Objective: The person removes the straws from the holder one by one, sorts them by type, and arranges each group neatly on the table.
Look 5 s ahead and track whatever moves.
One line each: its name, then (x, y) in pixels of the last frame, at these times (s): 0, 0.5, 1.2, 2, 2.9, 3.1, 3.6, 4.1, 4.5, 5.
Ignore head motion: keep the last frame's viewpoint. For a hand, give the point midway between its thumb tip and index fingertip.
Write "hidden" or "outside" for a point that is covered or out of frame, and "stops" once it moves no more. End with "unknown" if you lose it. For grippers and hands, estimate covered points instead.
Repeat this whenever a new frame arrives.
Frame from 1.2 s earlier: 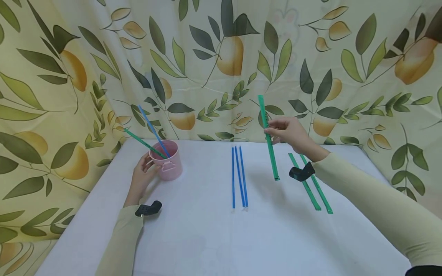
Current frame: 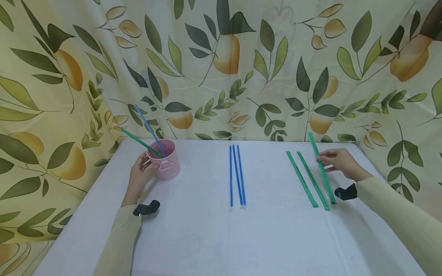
green wrapped straw: (322, 168) (324, 176) (321, 179) stops
right hand: (323, 156) (326, 165) (325, 170) (326, 144) (275, 123) (262, 121) (229, 120) (202, 120) (183, 126) (165, 134)

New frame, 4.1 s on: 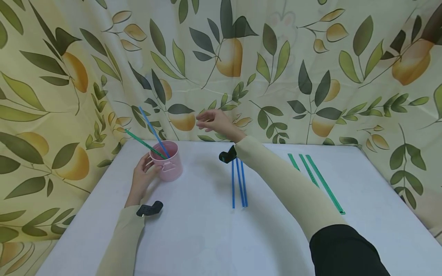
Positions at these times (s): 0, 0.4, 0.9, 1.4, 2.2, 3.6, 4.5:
green wrapped straw: (146, 144) (146, 144) (146, 144) (146, 144) (143, 148) (148, 124) (177, 105)
right hand: (205, 122) (186, 127) (168, 136) (160, 141) (155, 151) (154, 120) (182, 101)

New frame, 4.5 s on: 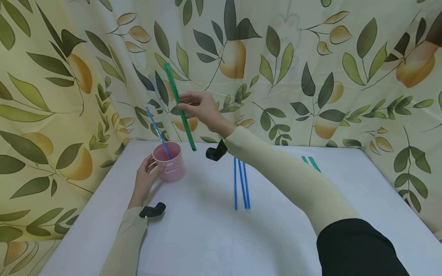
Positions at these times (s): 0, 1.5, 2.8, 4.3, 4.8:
green wrapped straw: (180, 107) (319, 144) (340, 180) (335, 183) (335, 183)
right hand: (186, 102) (324, 135) (342, 169) (338, 161) (335, 142)

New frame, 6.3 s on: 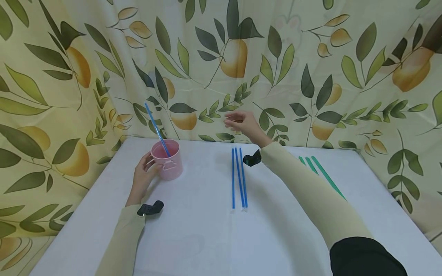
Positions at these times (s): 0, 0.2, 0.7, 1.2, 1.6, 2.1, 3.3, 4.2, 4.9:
blue wrapped straw: (157, 130) (157, 130) (157, 130) (157, 130) (157, 130) (158, 131) (151, 131) (150, 130) (165, 107)
right hand: (233, 119) (221, 119) (193, 120) (177, 121) (172, 124) (166, 128) (163, 136) (157, 132) (170, 106)

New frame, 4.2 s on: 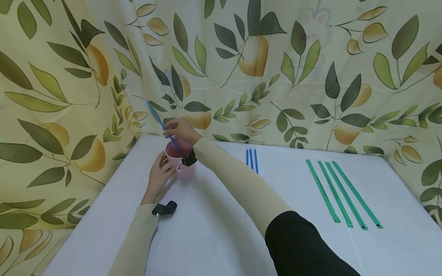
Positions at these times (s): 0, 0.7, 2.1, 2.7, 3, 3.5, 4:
blue wrapped straw: (165, 129) (180, 106) (258, 143) (270, 169) (268, 176) (268, 180) (268, 180)
right hand: (172, 131) (186, 105) (263, 139) (275, 161) (274, 165) (274, 170) (273, 170)

